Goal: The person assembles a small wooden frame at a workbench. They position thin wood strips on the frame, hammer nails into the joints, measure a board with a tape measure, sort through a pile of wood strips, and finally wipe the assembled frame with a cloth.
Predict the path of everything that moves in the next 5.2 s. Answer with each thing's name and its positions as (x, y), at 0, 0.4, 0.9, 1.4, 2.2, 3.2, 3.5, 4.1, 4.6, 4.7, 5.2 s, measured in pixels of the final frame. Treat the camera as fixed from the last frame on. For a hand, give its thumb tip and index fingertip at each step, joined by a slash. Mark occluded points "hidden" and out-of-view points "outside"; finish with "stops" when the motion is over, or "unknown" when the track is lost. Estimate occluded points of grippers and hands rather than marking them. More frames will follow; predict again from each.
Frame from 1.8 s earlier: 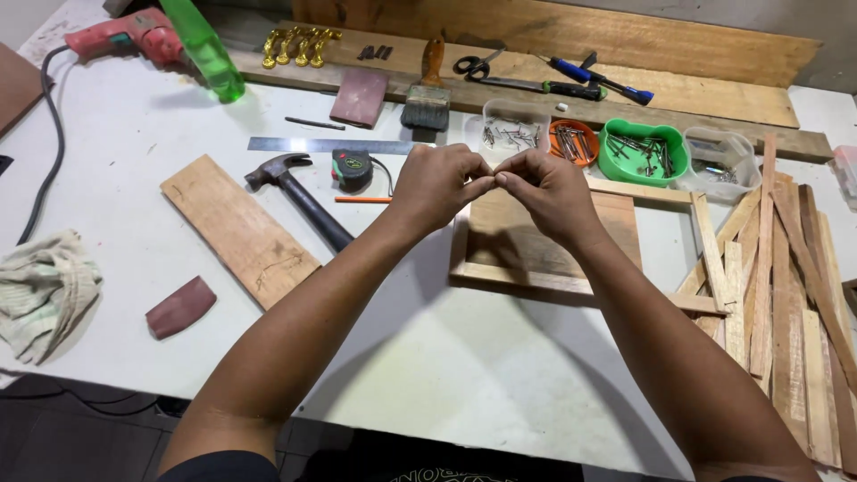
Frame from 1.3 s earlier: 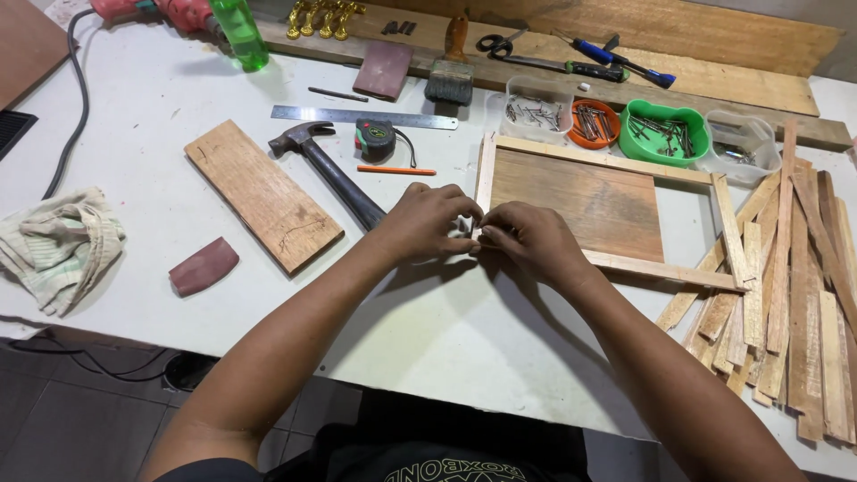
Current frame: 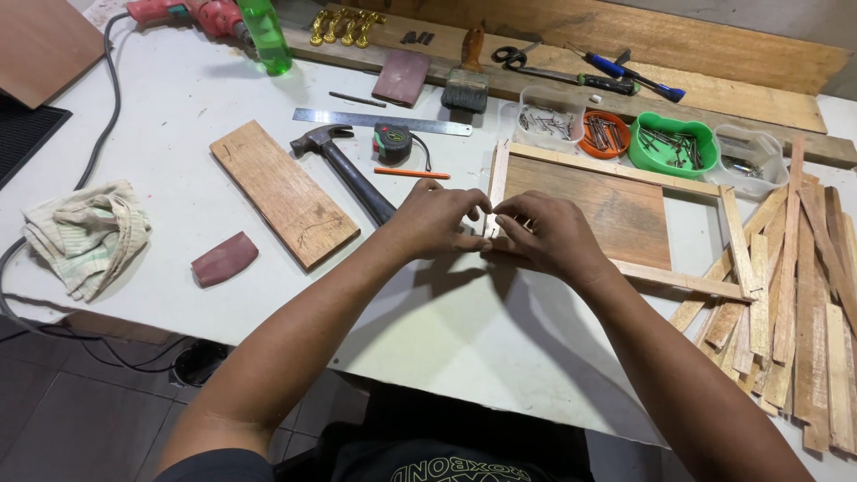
claw hammer with black handle: (348, 171) (348, 171) (348, 163) (345, 164) (540, 198) (553, 225) (553, 213) (550, 221) (549, 222) (548, 218) (547, 215)
left hand: (486, 249)/(484, 213) (392, 202)/(388, 177) (305, 147)/(298, 124) (292, 135)/(296, 123) (496, 193)/(496, 154) (493, 251)/(487, 229) stops
right hand: (500, 222)/(500, 213) (392, 193)/(389, 178) (316, 154)/(315, 136) (316, 153)/(314, 133) (516, 203)/(527, 187) (533, 241)/(544, 216) (536, 230)/(549, 203) (533, 240)/(543, 213) (537, 244)/(541, 214) (536, 238)/(544, 214) (535, 232)/(545, 211)

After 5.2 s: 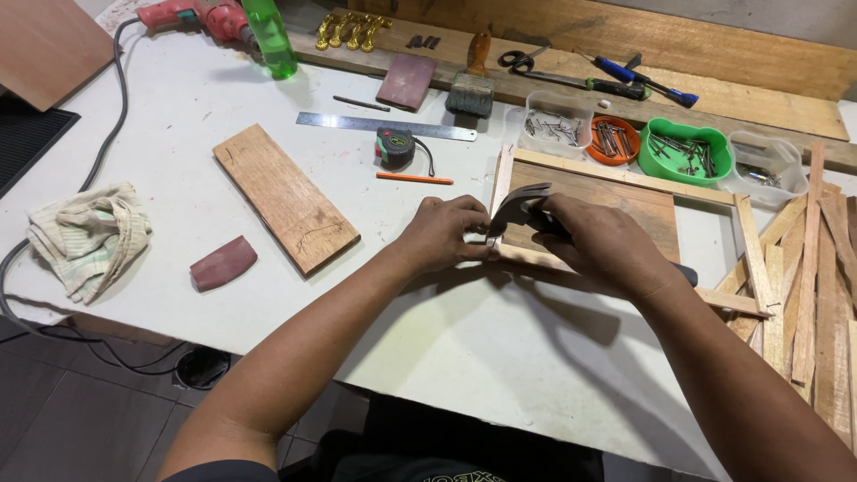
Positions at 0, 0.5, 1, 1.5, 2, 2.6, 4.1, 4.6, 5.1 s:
claw hammer with black handle: (552, 224) (548, 213) (419, 170) (350, 165) (345, 176) (339, 181) stops
rectangular wooden frame: (625, 229) (625, 229) (625, 229) (625, 229) (625, 229) (625, 229) (605, 234) (604, 236) (587, 236)
left hand: (495, 258)/(492, 233) (499, 257)/(493, 230) (348, 134)/(343, 106) (282, 126)/(282, 111) (285, 138)/(285, 115) (495, 179)/(501, 158) (537, 206)/(525, 194) (622, 218)/(612, 205) (634, 186)/(637, 183)
right hand: (539, 241)/(550, 220) (529, 232)/(539, 209) (378, 166)/(376, 128) (296, 145)/(315, 125) (308, 155)/(316, 135) (498, 192)/(505, 168) (679, 242)/(698, 234) (710, 245)/(728, 227) (737, 250)/(747, 230)

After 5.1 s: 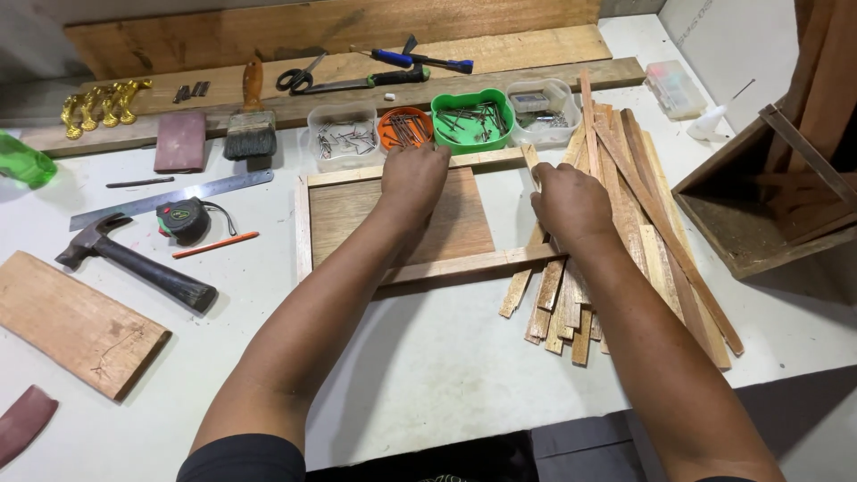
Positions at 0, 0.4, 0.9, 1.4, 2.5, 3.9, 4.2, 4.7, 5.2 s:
rectangular wooden frame: (428, 221) (403, 222) (389, 229) (390, 227) stops
bunch of thin wood strips: (635, 230) (635, 230) (635, 230) (635, 230) (635, 230) (653, 235) (665, 227) (663, 216) (665, 225)
left hand: (435, 166)/(438, 161) (409, 170)/(412, 163) (392, 177)/(397, 169) (394, 175)/(399, 169) (540, 247)/(549, 215) (668, 232)/(660, 182) (692, 202)/(688, 154) (650, 220)/(641, 162) (632, 190)/(633, 151)
right hand: (535, 198)/(539, 175) (514, 200)/(516, 178) (496, 209)/(502, 185) (495, 210)/(504, 186) (554, 246)/(568, 219) (668, 243)/(705, 206) (686, 226)/(709, 197) (654, 247)/(695, 197) (700, 236)/(729, 190)

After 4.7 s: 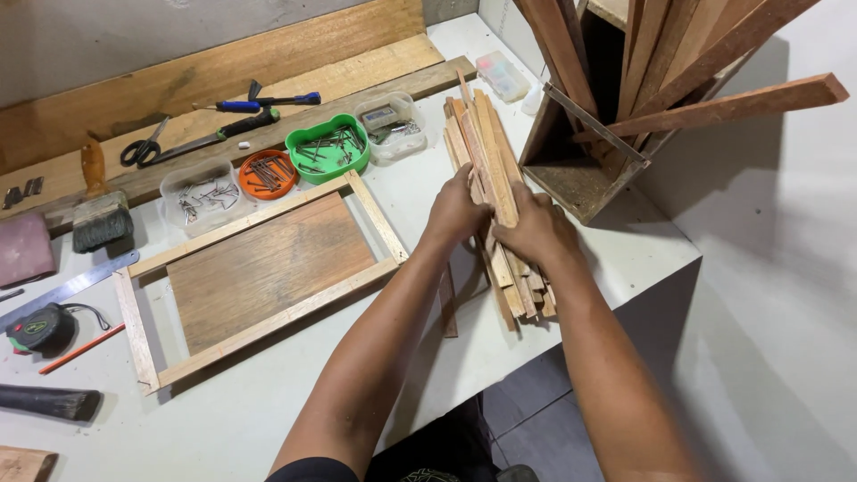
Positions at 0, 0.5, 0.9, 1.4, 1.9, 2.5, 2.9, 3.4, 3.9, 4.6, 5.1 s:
short pale wood strip: hidden hidden hidden hidden hidden (489, 192) (503, 184) (503, 188) (504, 183) (447, 188) (261, 213)
left hand: (490, 209)/(468, 161) (467, 187)/(459, 153) (482, 216)/(477, 189) (511, 233)/(472, 206) (487, 247)/(472, 207) (491, 191)/(486, 182) (497, 168)/(504, 158) (496, 165)/(504, 151) (494, 170)/(511, 160) (439, 172)/(426, 155) (259, 220)/(241, 188)
right hand: (495, 234)/(519, 180) (532, 213)/(541, 167) (510, 226)/(515, 189) (523, 213)/(513, 200) (513, 230)/(509, 201) (504, 211)/(503, 199) (511, 187)/(499, 192) (511, 186)/(511, 184) (515, 192)/(507, 188) (452, 202)/(455, 178) (269, 225)/(268, 206)

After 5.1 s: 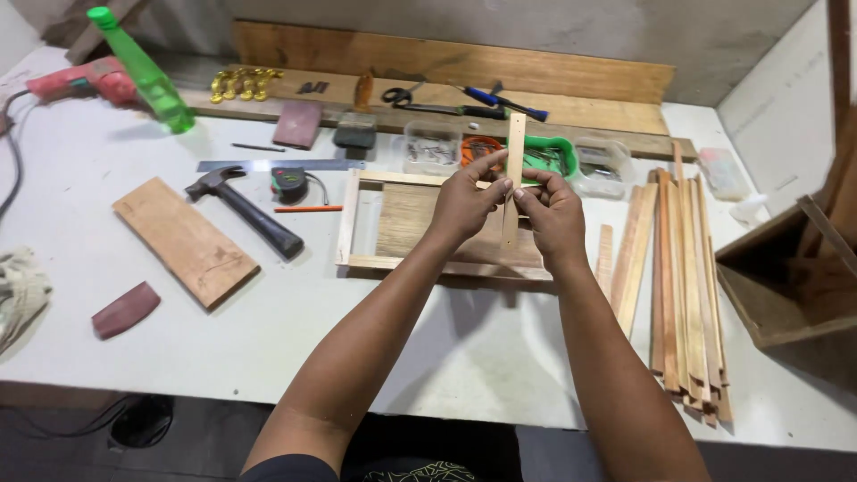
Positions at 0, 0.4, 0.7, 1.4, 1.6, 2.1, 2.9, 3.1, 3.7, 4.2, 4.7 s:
short pale wood strip: (514, 178) (389, 167) (276, 174) (107, 226) (103, 236) (106, 242) (100, 233) stops
crumpled off-white cloth: (16, 295) (16, 295) (16, 295) (16, 295) (16, 295) (16, 295) outside outside outside stops
left hand: (510, 182)/(507, 152) (371, 164)/(367, 141) (244, 173)/(236, 149) (53, 233)/(34, 213) (53, 238)/(32, 224) (62, 245)/(47, 233) outside outside (8, 285)/outside (174, 223)/(155, 189) (421, 186)/(427, 154)
right hand: (518, 189)/(521, 175) (382, 173)/(386, 159) (258, 177)/(260, 165) (74, 228)/(77, 214) (73, 240)/(73, 222) (74, 244)/(79, 237) outside outside (30, 267)/(5, 253) (185, 216)/(170, 202) (430, 182)/(428, 167)

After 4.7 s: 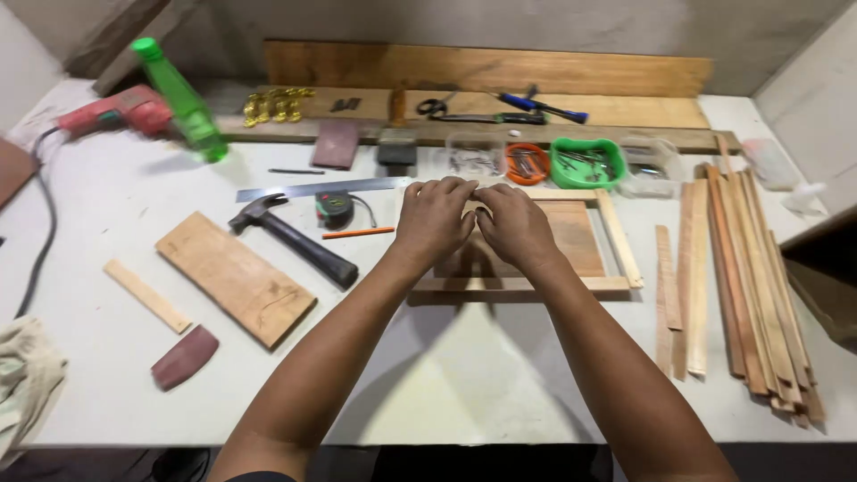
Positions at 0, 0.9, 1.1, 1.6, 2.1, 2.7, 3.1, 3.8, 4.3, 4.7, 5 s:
bunch of thin wood strips: (750, 288) (774, 276) (777, 276) (770, 271) (762, 272) (747, 282) stops
short pale wood strip: hidden hidden hidden hidden hidden (754, 314) (795, 285) (788, 273) (784, 269) (769, 258) (728, 246)
left hand: (470, 217)/(474, 184) (762, 281)/(745, 252) (759, 269)/(736, 238) (741, 264)/(719, 226) (745, 273)/(742, 244) (727, 248)/(715, 241) (772, 264)/(758, 246) (785, 261)/(783, 235) (784, 256)/(784, 240) (763, 256)/(767, 233) (729, 234)/(731, 225)
right hand: (479, 212)/(474, 196) (745, 299)/(796, 267) (745, 295)/(787, 261) (760, 280)/(787, 257) (750, 289)/(771, 260) (752, 308)/(771, 275) (803, 274)/(808, 254) (801, 264)/(800, 249) (797, 265)/(805, 247) (781, 261)/(788, 239) (738, 244)/(741, 225)

